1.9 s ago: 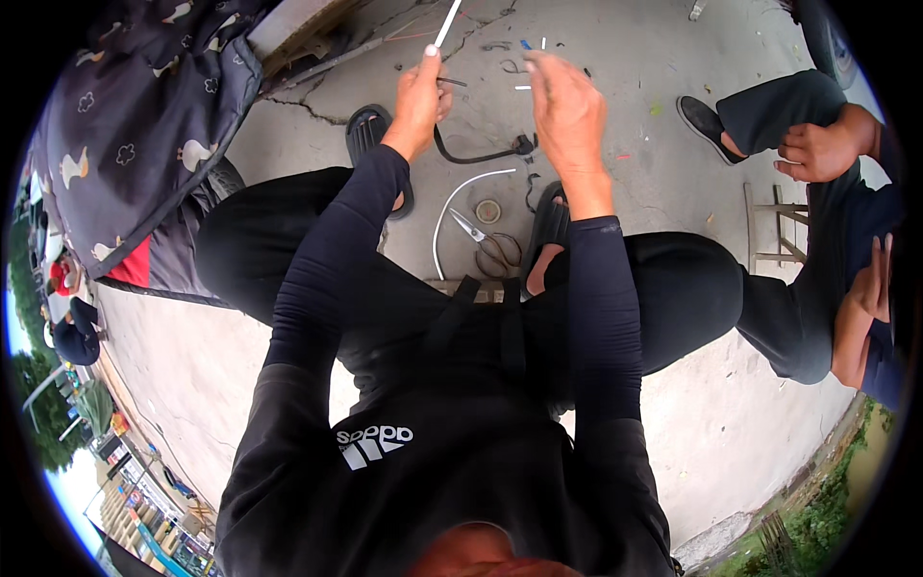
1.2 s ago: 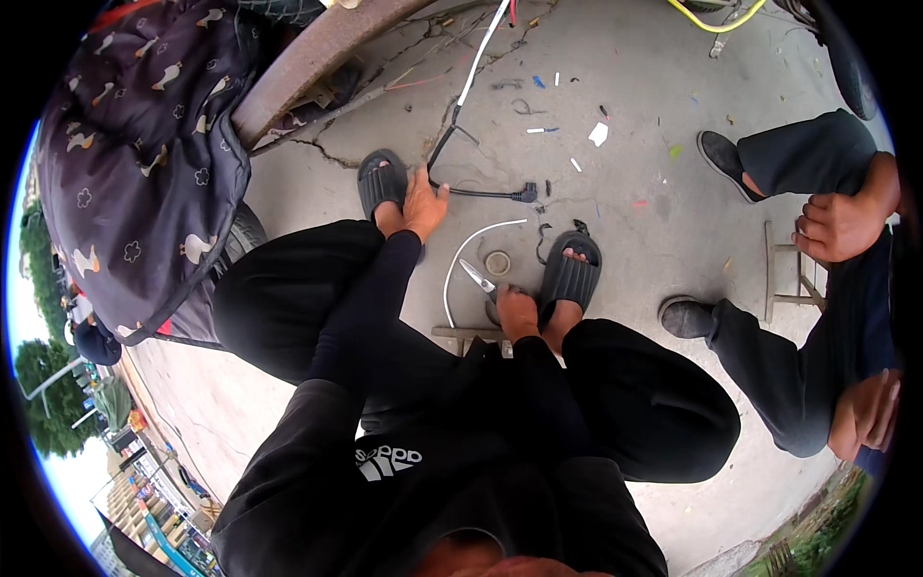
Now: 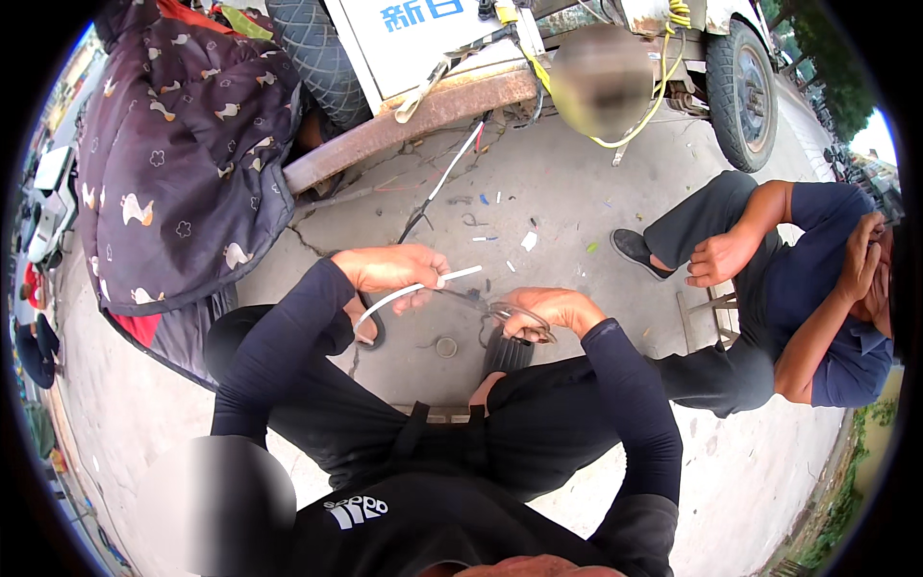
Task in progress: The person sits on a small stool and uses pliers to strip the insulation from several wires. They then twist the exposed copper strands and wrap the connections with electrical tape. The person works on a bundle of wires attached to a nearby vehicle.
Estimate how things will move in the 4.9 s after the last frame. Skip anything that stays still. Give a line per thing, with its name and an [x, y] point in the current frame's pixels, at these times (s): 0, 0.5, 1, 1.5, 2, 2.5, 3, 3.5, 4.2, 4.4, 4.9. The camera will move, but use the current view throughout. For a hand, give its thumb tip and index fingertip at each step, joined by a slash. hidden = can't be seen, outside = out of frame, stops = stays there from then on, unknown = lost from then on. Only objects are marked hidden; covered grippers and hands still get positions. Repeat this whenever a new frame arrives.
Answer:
metal scissors: [502, 312] [509, 224] [487, 211] [495, 230] [498, 263] [496, 268] [513, 279] [490, 287] [470, 340] [483, 270] [509, 264]
short white cable: [411, 288] [419, 242] [437, 231] [444, 248] [410, 288] [395, 286] [424, 329] [479, 288] [447, 342] [425, 329] [409, 322]
left hand: [446, 284]/[443, 291] [452, 182]/[471, 192] [448, 167]/[454, 179] [472, 205]/[470, 218] [478, 238]/[478, 226] [477, 237]/[475, 233] [501, 233]/[498, 250] [445, 276]/[446, 245] [402, 323]/[408, 353] [433, 254]/[431, 249] [476, 234]/[477, 223]
right hand: [504, 335]/[501, 332] [494, 237]/[489, 200] [479, 213]/[487, 182] [498, 238]/[503, 201] [493, 273]/[499, 252] [497, 272]/[503, 250] [515, 274]/[517, 250] [481, 298]/[480, 273] [461, 331]/[457, 307] [473, 286]/[470, 262] [502, 270]/[506, 244]

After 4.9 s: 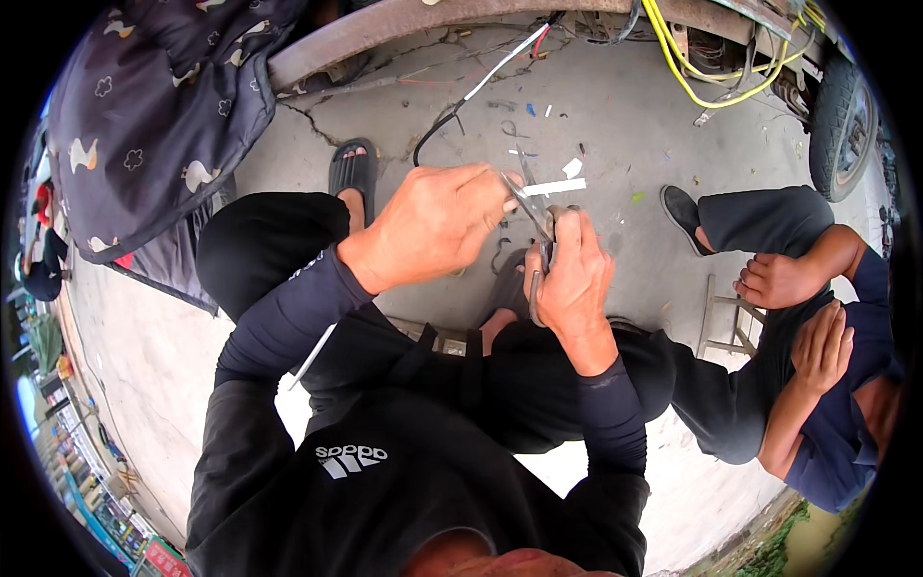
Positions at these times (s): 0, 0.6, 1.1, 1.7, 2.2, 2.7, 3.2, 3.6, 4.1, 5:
metal scissors: [545, 234] [536, 263] [533, 244] [565, 229] [560, 236] [580, 187] [526, 194] [566, 180] [524, 210] [500, 207]
short white cable: [411, 245] [411, 293] [422, 261] [474, 250] [486, 239] [452, 261] [425, 269] [463, 232] [417, 230] [392, 250]
left hand: [505, 205]/[512, 188] [496, 236]/[500, 264] [512, 204]/[511, 216] [546, 185]/[550, 204] [552, 188]/[555, 201] [498, 203]/[507, 217] [485, 219]/[479, 233] [503, 211]/[503, 211] [476, 161]/[484, 156] [465, 180]/[474, 179]
right hand: [533, 253]/[550, 220] [528, 276]/[532, 243] [524, 265]/[535, 229] [543, 263]/[541, 220] [544, 255]/[550, 214] [563, 192]/[565, 170] [490, 213]/[503, 189] [524, 191]/[537, 173] [508, 223]/[530, 195] [497, 228]/[514, 188]

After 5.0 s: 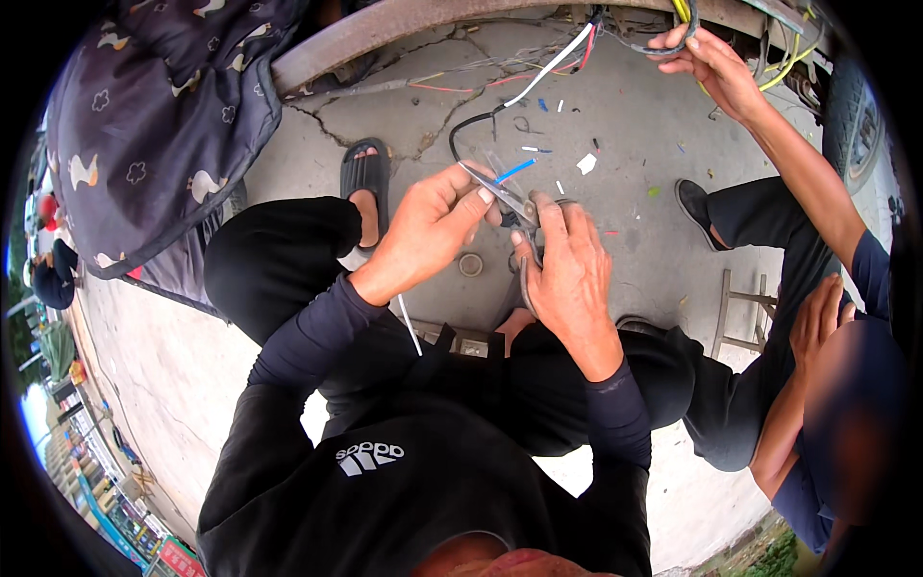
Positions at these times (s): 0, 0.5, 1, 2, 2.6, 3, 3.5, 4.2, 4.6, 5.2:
metal scissors: [525, 216] [553, 218] [561, 219] [530, 241] [532, 231] [530, 226] [515, 243] [501, 243] [610, 195] [597, 207]
short white cable: [411, 267] [432, 264] [468, 226] [439, 284] [454, 261] [442, 272] [433, 263] [405, 241] [447, 236] [485, 216]
left hand: [488, 190]/[496, 187] [524, 188]/[524, 183] [531, 194]/[533, 178] [491, 227]/[502, 251] [499, 209]/[507, 234] [498, 203]/[497, 214] [474, 202]/[488, 224] [452, 188]/[460, 199] [506, 227]/[505, 212] [525, 207]/[523, 195]
right hand: [522, 239]/[539, 196] [550, 246]/[572, 216] [557, 250]/[579, 212] [529, 267]/[536, 227] [534, 261]/[538, 218] [528, 256]/[538, 212] [503, 280]/[500, 241] [490, 261]/[498, 229] [552, 210]/[573, 178] [561, 229]/[587, 198]

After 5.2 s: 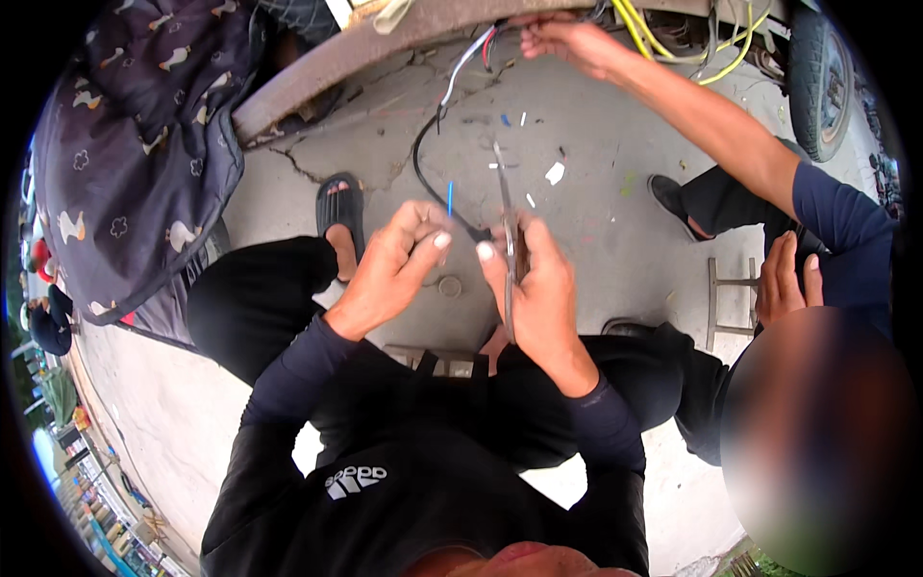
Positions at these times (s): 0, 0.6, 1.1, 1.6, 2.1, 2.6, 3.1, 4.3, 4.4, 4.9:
metal scissors: [511, 238] [469, 282] [461, 286] [461, 282] [456, 282] [453, 286] [460, 285] [444, 293] [448, 293] [473, 273]
short white cable: [404, 263] [373, 280] [345, 259] [350, 261] [347, 266] [348, 267] [385, 279] [375, 316] [375, 316] [341, 307]
left hand: [440, 249]/[439, 238] [427, 251]/[417, 240] [414, 275]/[426, 261] [419, 271]/[427, 268] [412, 266]/[423, 268] [412, 270]/[414, 269] [421, 269]/[416, 256] [405, 269]/[413, 270] [409, 271]/[414, 271] [365, 250]/[370, 249]
right hand: [476, 265]/[501, 231] [453, 307]/[469, 276] [458, 309]/[469, 276] [460, 300]/[472, 272] [455, 302]/[467, 276] [463, 307]/[466, 280] [458, 303]/[465, 273] [429, 326]/[429, 305] [437, 320]/[437, 297] [443, 285]/[449, 277]

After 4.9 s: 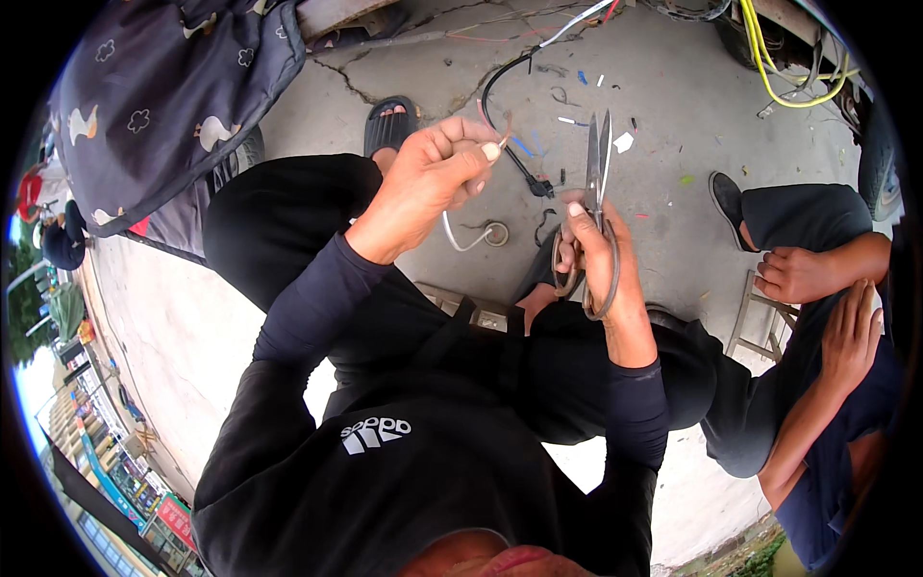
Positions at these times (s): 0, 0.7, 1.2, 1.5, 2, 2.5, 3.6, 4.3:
metal scissors: [594, 213] [556, 199] [554, 197] [551, 226] [554, 233] [535, 246] [547, 226] [563, 206]
short white cable: [446, 216] [477, 184] [484, 183] [485, 187] [460, 250] [464, 259] [431, 164] [495, 184]
left hand: [497, 151]/[499, 153] [515, 185]/[524, 170] [522, 184]/[526, 170] [525, 193]/[528, 184] [515, 222]/[521, 229] [504, 205]/[509, 214] [495, 162]/[505, 153] [529, 181]/[532, 168]
right hand: [562, 217]/[562, 211] [557, 233]/[575, 181] [553, 228]/[570, 189] [545, 247]/[563, 215] [558, 256]/[564, 218] [521, 279]/[532, 230] [526, 241]/[546, 211] [559, 230]/[577, 197]

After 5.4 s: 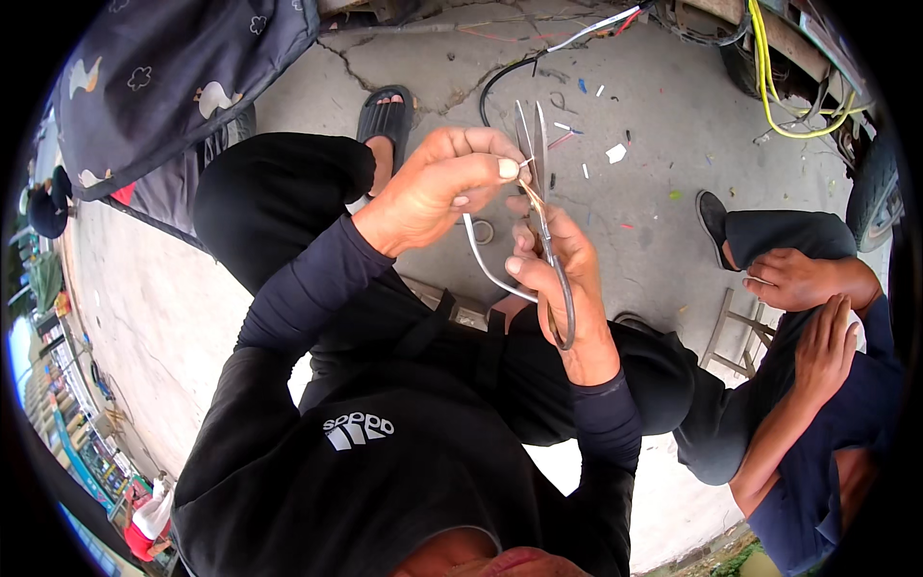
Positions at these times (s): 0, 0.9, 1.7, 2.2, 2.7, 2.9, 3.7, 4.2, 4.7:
metal scissors: [541, 216] [570, 230] [550, 219] [545, 231] [558, 238] [547, 227] [551, 212] [536, 233] hidden
short white cable: [467, 219] [518, 222] [463, 210] [442, 225] [418, 191] [423, 200] [460, 208] [424, 215] [353, 258]
left hand: [511, 167]/[520, 180] [566, 176]/[567, 190] [525, 166]/[531, 182] [504, 189]/[503, 207] [486, 176]/[489, 178] [481, 184]/[489, 178] [521, 162]/[522, 181] [448, 130]/[501, 144] [371, 212]/[430, 148]
right hand: [503, 270]/[509, 202] [555, 269]/[569, 208] [527, 256]/[540, 194] [528, 275]/[532, 211] [553, 275]/[571, 215] [549, 263]/[563, 206] [527, 251]/[532, 201] [524, 220]/[527, 224] [529, 181]/[539, 160]

